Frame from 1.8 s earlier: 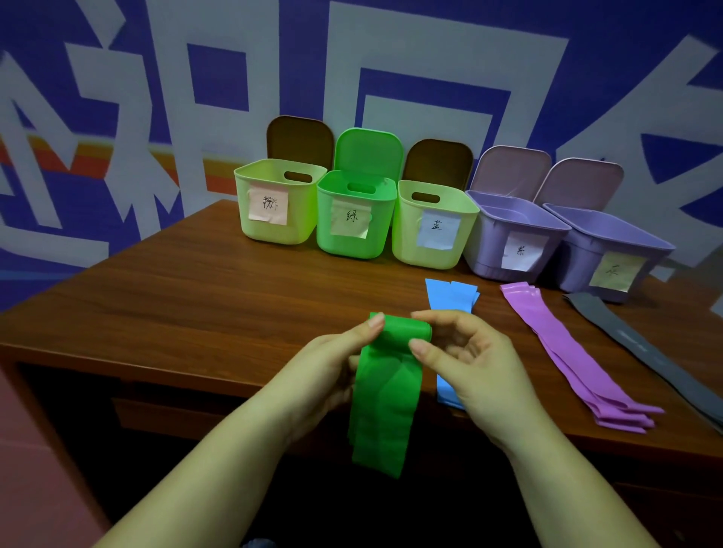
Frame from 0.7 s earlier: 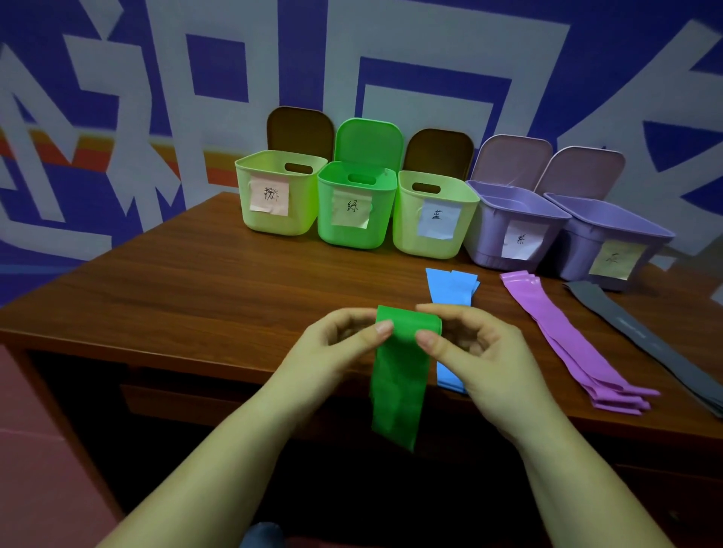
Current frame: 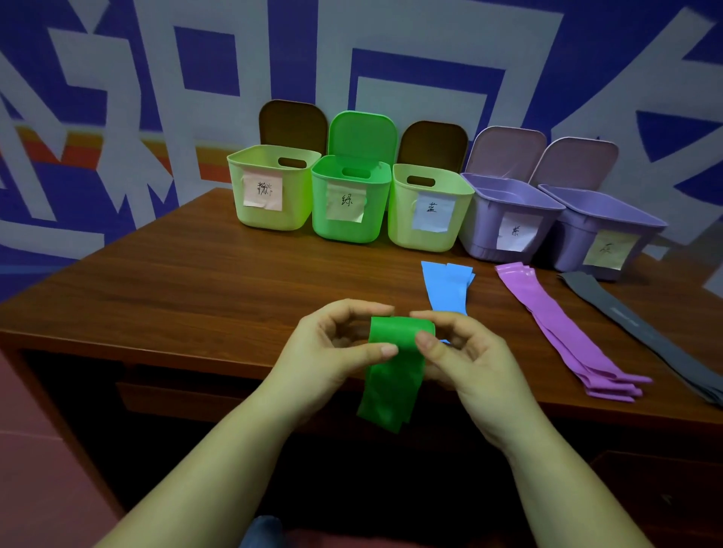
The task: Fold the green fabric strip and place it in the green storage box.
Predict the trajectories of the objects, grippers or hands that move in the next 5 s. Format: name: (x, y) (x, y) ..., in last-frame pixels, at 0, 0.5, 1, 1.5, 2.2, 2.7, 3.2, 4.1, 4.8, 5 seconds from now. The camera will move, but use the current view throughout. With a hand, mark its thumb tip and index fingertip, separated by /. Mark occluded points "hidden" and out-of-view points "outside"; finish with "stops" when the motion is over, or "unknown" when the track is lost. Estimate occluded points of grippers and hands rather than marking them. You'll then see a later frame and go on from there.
green fabric strip: (398, 367) (404, 359) (405, 369) (411, 370) (406, 357) (407, 355) (410, 349) (414, 349) (390, 307) (387, 265)
left hand: (392, 357)/(393, 314) (390, 336)/(397, 320) (397, 366)/(398, 308) (397, 356)/(401, 310) (394, 348)/(400, 323) (404, 367)/(399, 313) (405, 358)/(405, 320) (400, 369)/(392, 306) (391, 320)/(393, 269) (385, 279)/(391, 226)
right hand: (410, 329)/(406, 318) (412, 351)/(414, 314) (407, 347)/(410, 321) (425, 359)/(422, 308) (417, 358)/(423, 320) (418, 361)/(415, 322) (410, 349)/(419, 315) (426, 356)/(416, 330) (399, 322)/(414, 309) (388, 283)/(393, 246)

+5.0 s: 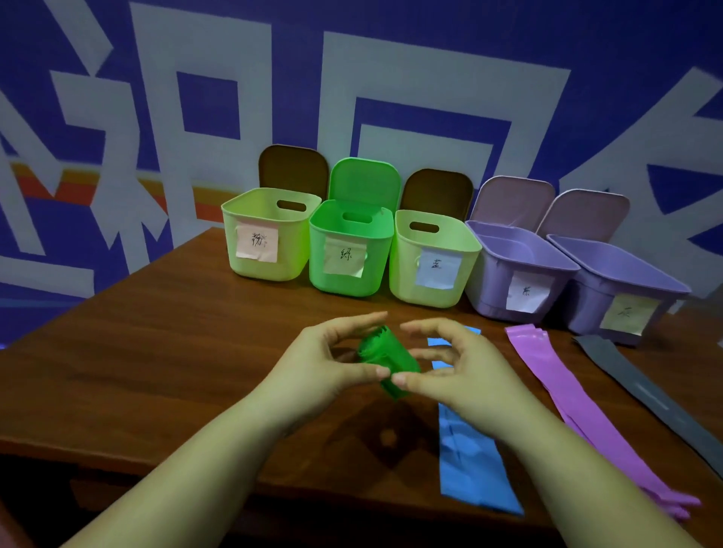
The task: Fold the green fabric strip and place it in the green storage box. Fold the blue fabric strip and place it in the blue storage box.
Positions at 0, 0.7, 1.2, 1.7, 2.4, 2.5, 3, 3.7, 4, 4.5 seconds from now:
green fabric strip: (389, 359) (405, 166) (398, 85) (378, 126) (373, 237) (374, 242) stops
left hand: (386, 377)/(394, 314) (405, 180)/(395, 162) (385, 91)/(376, 83) (378, 122)/(385, 106) (375, 236)/(369, 233) (376, 243)/(369, 240) (366, 242)/(370, 240) (360, 244)/(362, 241) (361, 236)/(361, 237) (412, 166)/(414, 160)
right hand: (389, 381)/(396, 335) (409, 176)/(406, 164) (396, 91)/(381, 103) (373, 130)/(360, 155) (388, 209)/(383, 209) (388, 205)/(382, 209) (390, 206)/(382, 211) (389, 211)/(381, 208) (389, 203)/(383, 202) (422, 186)/(423, 161)

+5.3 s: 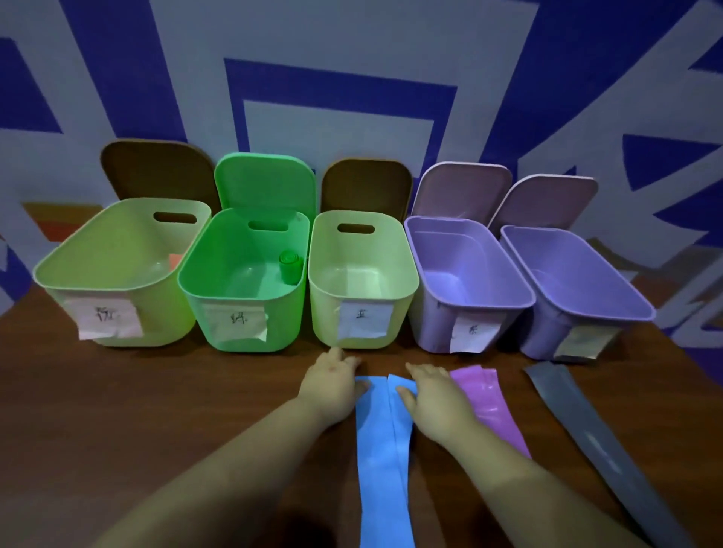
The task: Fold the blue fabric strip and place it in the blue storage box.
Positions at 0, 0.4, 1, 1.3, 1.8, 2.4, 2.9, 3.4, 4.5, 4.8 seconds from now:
blue fabric strip: (384, 458) (386, 501) hidden hidden hidden hidden outside outside outside outside
left hand: (370, 379)/(360, 355) (373, 377)/(366, 381) unknown
right hand: (399, 380)/(406, 354) (407, 388)/(414, 390) outside unknown

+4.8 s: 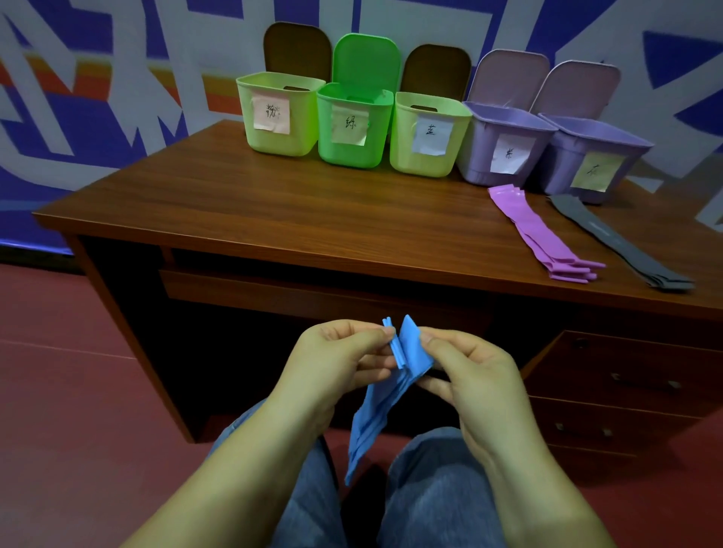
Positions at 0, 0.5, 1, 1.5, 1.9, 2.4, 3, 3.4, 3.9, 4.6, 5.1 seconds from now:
blue fabric strip: (382, 398) (379, 399) (387, 376) (407, 342) (406, 269) (402, 255) (412, 254) (406, 244) (395, 250) (402, 232) (391, 257)
left hand: (394, 329)/(396, 336) (396, 324)/(398, 333) (403, 324)/(385, 311) (443, 282)/(458, 288) (427, 281)/(447, 301) (425, 254)/(430, 280) (428, 255)/(443, 279) (410, 260)/(424, 292) (401, 257)/(413, 292) (408, 255)/(385, 199) (398, 179)/(396, 181)
right hand: (422, 339)/(407, 333) (409, 331)/(390, 332) (406, 318)/(401, 313) (414, 229)/(405, 229) (437, 142)/(433, 135) (422, 140)/(419, 144) (438, 141)/(433, 143) (437, 130)/(433, 133) (415, 139)/(411, 141) (418, 151)/(416, 152) (404, 176)/(401, 173)

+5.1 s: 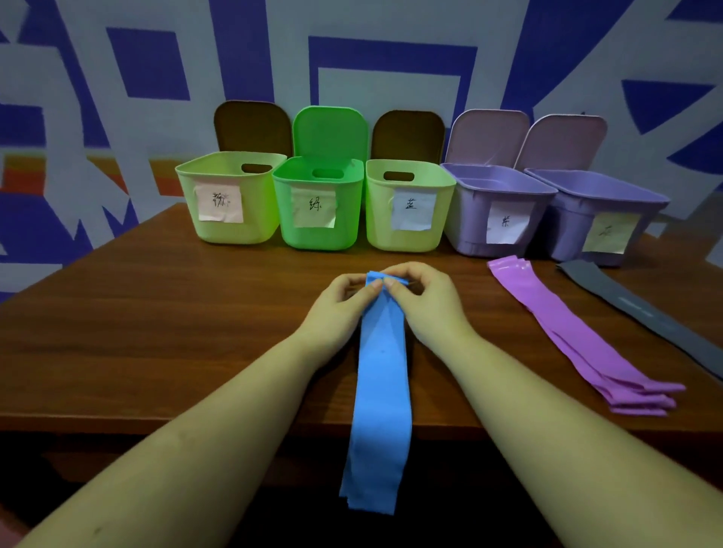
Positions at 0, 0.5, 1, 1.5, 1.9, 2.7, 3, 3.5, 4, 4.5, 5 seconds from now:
left hand: (378, 280)/(376, 279) (365, 281)/(369, 286) (369, 288)/(364, 289) (370, 295)/(365, 282) (371, 291)/(374, 285) (372, 292)/(374, 289) (373, 281)/(370, 280) (377, 293)/(374, 293) (370, 273)/(372, 290) (374, 290)/(374, 289) (374, 295)/(372, 286)
right hand: (385, 277)/(382, 275) (377, 293)/(370, 285) (374, 283)/(375, 282) (380, 296)/(380, 289) (383, 298)/(385, 286) (377, 287)/(374, 287) (378, 292)/(373, 289) (378, 298)/(375, 291) (375, 290)/(372, 295) stops

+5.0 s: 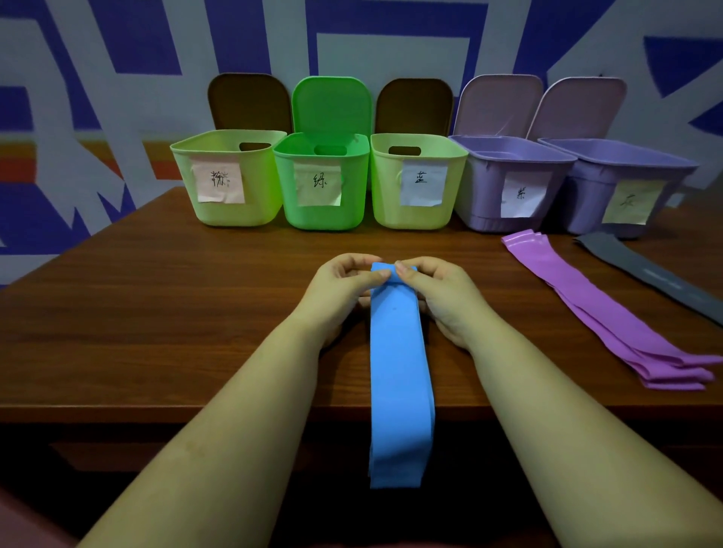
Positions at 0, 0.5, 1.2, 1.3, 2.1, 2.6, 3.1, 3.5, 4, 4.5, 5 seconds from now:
blue fabric strip: (401, 373) (399, 370) (399, 362) (398, 365) (394, 358) (393, 351) (390, 343) (389, 333) (384, 315) (382, 309) (380, 307)
left hand: (387, 272)/(385, 263) (388, 264)/(392, 268) (384, 246)/(393, 267) (385, 249)/(392, 268) (382, 247)/(387, 259) (382, 256)/(390, 261) (381, 246)/(392, 267) (382, 268)/(379, 253) (387, 250)/(390, 263) (379, 268)/(381, 252) (374, 274)/(379, 246)
right hand: (391, 264)/(385, 269) (389, 274)/(388, 264) (390, 272)/(388, 260) (389, 276)/(387, 262) (393, 269)/(391, 259) (389, 257)/(384, 265) (391, 270)/(387, 251) (391, 251)/(386, 266) (397, 270)/(393, 243) (390, 256)/(388, 259) (391, 256)/(395, 250)

